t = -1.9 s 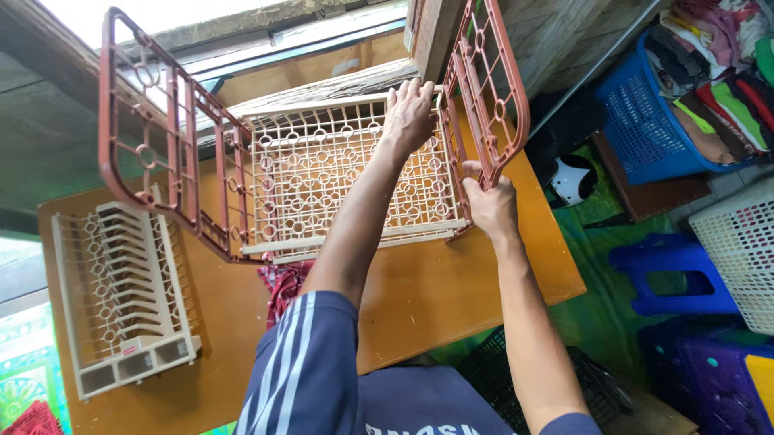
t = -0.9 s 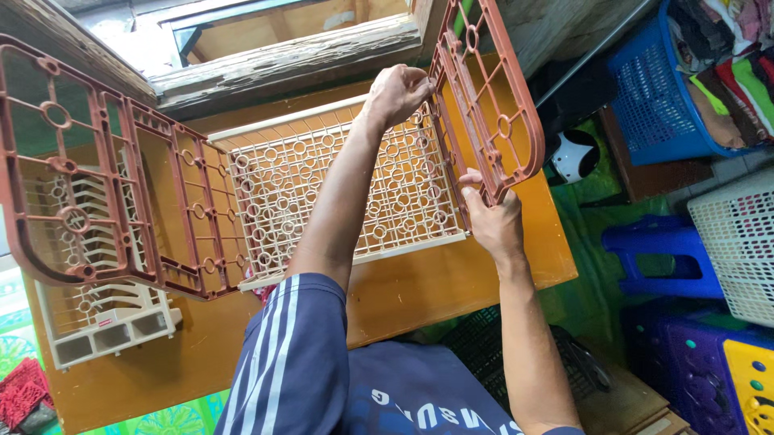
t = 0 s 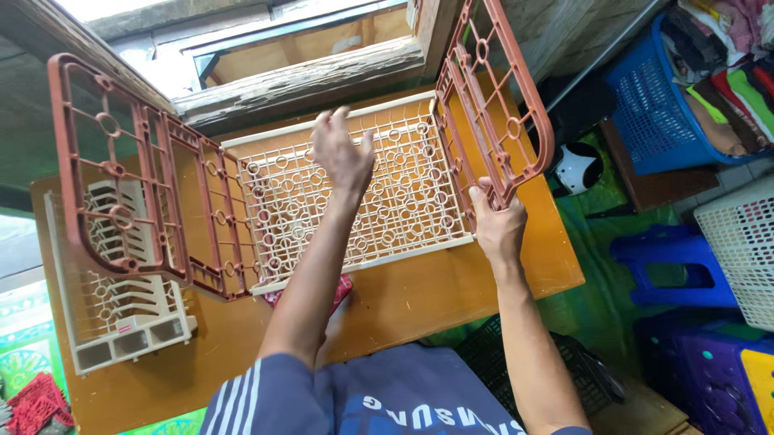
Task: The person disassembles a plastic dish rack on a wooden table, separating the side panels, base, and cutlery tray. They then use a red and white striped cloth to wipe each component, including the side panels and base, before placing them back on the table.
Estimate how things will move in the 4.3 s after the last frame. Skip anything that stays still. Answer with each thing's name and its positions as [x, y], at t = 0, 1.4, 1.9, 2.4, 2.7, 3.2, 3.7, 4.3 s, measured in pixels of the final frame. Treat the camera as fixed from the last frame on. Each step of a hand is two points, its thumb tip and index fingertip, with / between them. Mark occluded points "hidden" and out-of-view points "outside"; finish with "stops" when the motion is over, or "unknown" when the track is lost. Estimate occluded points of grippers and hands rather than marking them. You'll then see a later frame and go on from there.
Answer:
red-brown plastic side panel: [487, 111] [514, 108] [514, 105] [509, 106] [511, 107] [516, 109] [525, 108] [520, 115]
beige plastic lattice tray: [348, 196] [358, 182] [353, 183] [360, 187] [356, 187] stops
left hand: [371, 132]/[344, 109] [351, 108]/[351, 103] [350, 108]/[352, 106] [349, 114]/[348, 110] [384, 106]/[391, 98] [380, 108]/[391, 105] [379, 109]/[396, 98] [380, 108]/[385, 106]
right hand: [475, 187]/[482, 180] [457, 80]/[457, 94] [456, 82]/[455, 102] [449, 89]/[452, 99] [446, 78]/[445, 92] [449, 84]/[456, 93] [455, 80]/[466, 92] [448, 94]/[459, 107]

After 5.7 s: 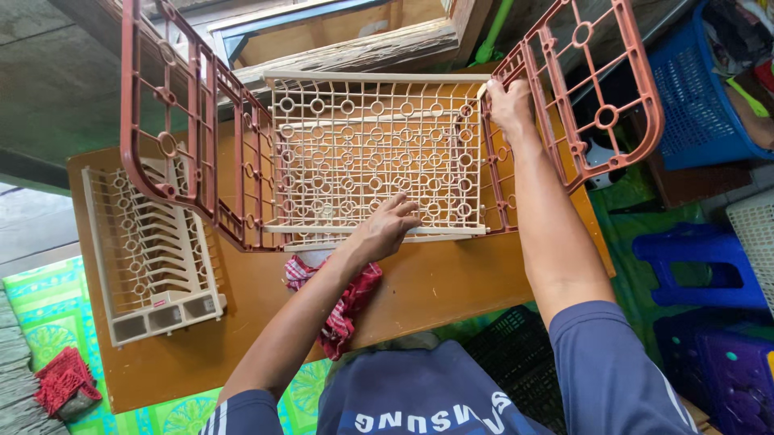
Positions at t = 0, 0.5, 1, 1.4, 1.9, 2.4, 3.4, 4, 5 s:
red-brown plastic side panel: [559, 115] [552, 102] [550, 89] [584, 128] [556, 158] [521, 193] stops
beige plastic lattice tray: [377, 155] [377, 166] [370, 169] [378, 179] [381, 173] [397, 179] [443, 168] [419, 174] [159, 263]
left hand: [405, 229]/[421, 222] [446, 102]/[443, 73] [453, 80]/[449, 79] [446, 92]/[440, 92] [439, 82]/[438, 78] [425, 79]/[425, 71] [384, 176]/[364, 143] [334, 209]/[326, 160] [107, 349]/[105, 342]
right hand: [493, 82]/[499, 91] [485, 71]/[491, 69] [496, 71]/[496, 83] [518, 82]/[514, 99] [520, 137]/[533, 130] [510, 165]/[527, 154] [495, 190]/[489, 188] [476, 189]/[467, 185] [271, 285]/[274, 260]

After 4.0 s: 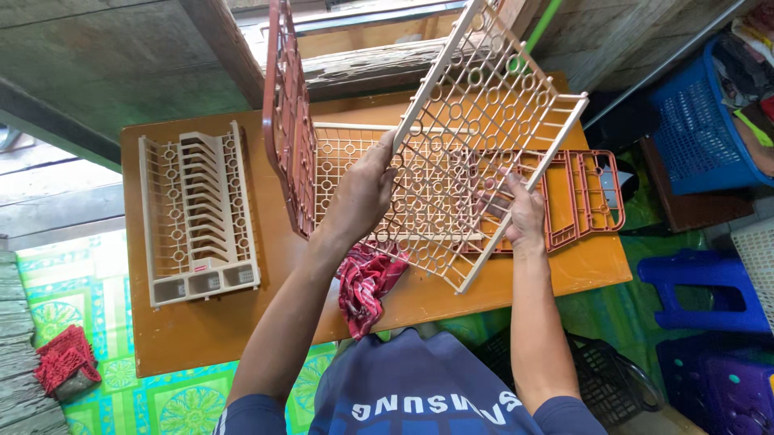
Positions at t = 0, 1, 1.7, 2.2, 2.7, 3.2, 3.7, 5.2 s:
red-brown plastic side panel: [290, 127] [290, 127] [290, 127] [290, 127] [290, 127] [290, 127] [264, 128] [259, 120]
beige plastic lattice tray: [466, 151] [228, 206] [193, 217] [198, 210] [187, 213] [178, 208] stops
beige plastic lattice tray: [393, 184] [393, 184] [393, 184] [393, 184] [393, 184] [393, 184] [381, 181] [388, 168]
left hand: [392, 170]/[393, 123] [166, 283]/[165, 277] [144, 256]/[147, 258] [139, 238]/[138, 237] [139, 241]/[113, 230] [192, 193]/[191, 181] [280, 192]/[276, 177] [282, 193]/[283, 180]
right hand: [512, 174]/[502, 171] [325, 236]/[329, 214] [247, 236]/[261, 206] [260, 225]/[269, 196] [238, 226]/[264, 197] [313, 259]/[316, 254] [408, 229]/[412, 218] [419, 232]/[419, 225]

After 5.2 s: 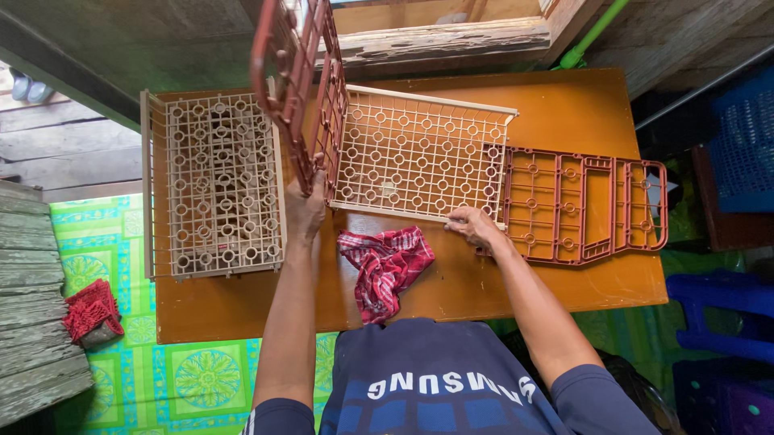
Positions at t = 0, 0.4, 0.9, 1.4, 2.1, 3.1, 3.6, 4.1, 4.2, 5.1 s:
red-brown plastic side panel: [308, 97] [315, 100] [363, 105] [356, 107] [333, 175] [335, 188] [334, 190] [347, 196] stops
beige plastic lattice tray: [421, 157] [422, 155] [442, 199] [463, 225] [511, 195] [510, 198] [513, 199] [513, 192] [513, 193] [522, 202]
left hand: [324, 174]/[325, 161] [329, 177]/[333, 175] [346, 191]/[351, 180] [349, 186]/[351, 180] [436, 135]/[431, 102] [422, 103]/[427, 97] [427, 105]/[432, 83] [418, 111]/[422, 109] [417, 107]/[420, 106] [420, 108]/[428, 105]
right hand: [449, 225]/[449, 218] [451, 224]/[452, 217] [423, 139]/[429, 125] [425, 114]/[428, 118] [420, 82]/[430, 83] [427, 102]/[438, 107] [428, 105]/[434, 114] [438, 119]/[447, 112] [432, 127]/[449, 114] [441, 138]/[448, 93]

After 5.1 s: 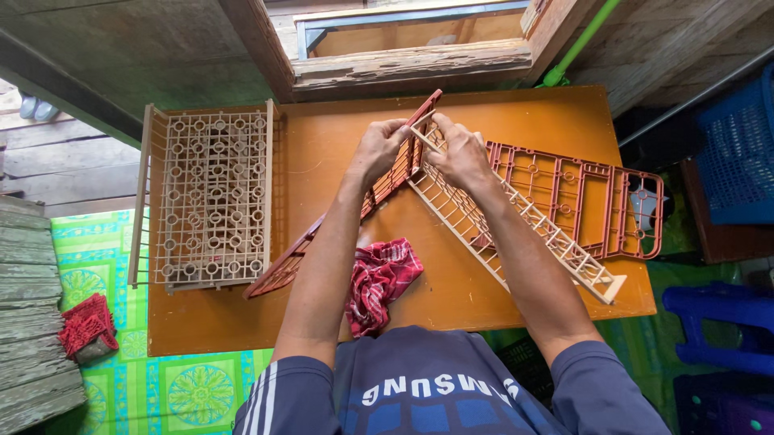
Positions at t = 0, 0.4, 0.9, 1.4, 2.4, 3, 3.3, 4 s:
red-brown plastic side panel: [341, 208] [346, 206] [351, 207] [351, 206] [347, 213] [375, 211] [358, 211] [346, 207]
beige plastic lattice tray: [508, 217] [509, 213] [510, 213] [513, 225] [488, 229] [484, 239] [495, 227] [471, 224]
left hand: [409, 126]/[417, 123] [412, 125]/[417, 119] [416, 123]/[418, 113] [418, 125]/[420, 113] [434, 107]/[426, 117] [402, 111]/[395, 112] [352, 135]/[350, 112] [321, 131]/[322, 109]
right hand: [429, 155]/[435, 112] [424, 153]/[438, 110] [441, 141]/[447, 94] [441, 144]/[439, 120] [428, 148]/[437, 114] [429, 156]/[438, 136] [498, 120]/[503, 98] [531, 146]/[539, 141]

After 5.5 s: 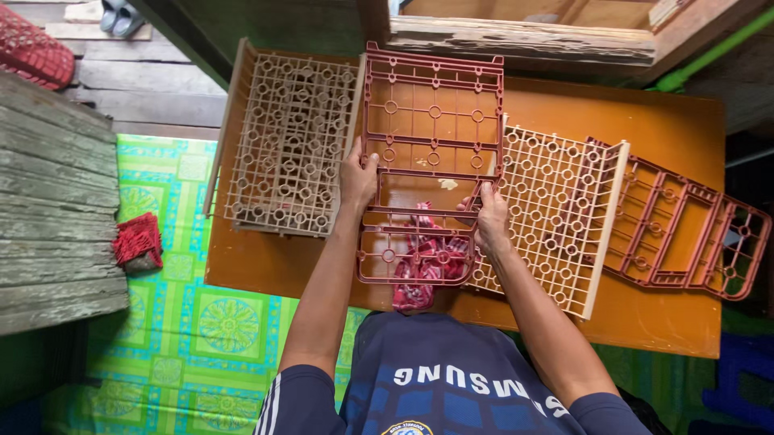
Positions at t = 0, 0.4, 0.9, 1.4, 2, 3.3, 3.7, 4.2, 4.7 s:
red-brown plastic side panel: [429, 169] [339, 155] [280, 147] [286, 145] [268, 151] stops
beige plastic lattice tray: [547, 217] [547, 217] [547, 217] [547, 217] [547, 217] [490, 164] [419, 132] [269, 132] [269, 137]
left hand: [374, 156]/[361, 133] [279, 144]/[272, 129] [229, 136]/[223, 125] [240, 140]/[227, 131] [262, 121]/[249, 108] [422, 181]/[422, 167] [342, 152]/[338, 135] [189, 149]/[188, 136] [195, 141]/[183, 129]
right hand: [488, 185]/[477, 190] [394, 172]/[387, 177] [331, 167]/[337, 180] [336, 170]/[342, 179] [389, 172]/[391, 180] [538, 203]/[541, 197] [477, 169]/[481, 159] [327, 151]/[333, 144] [356, 155]/[362, 146]

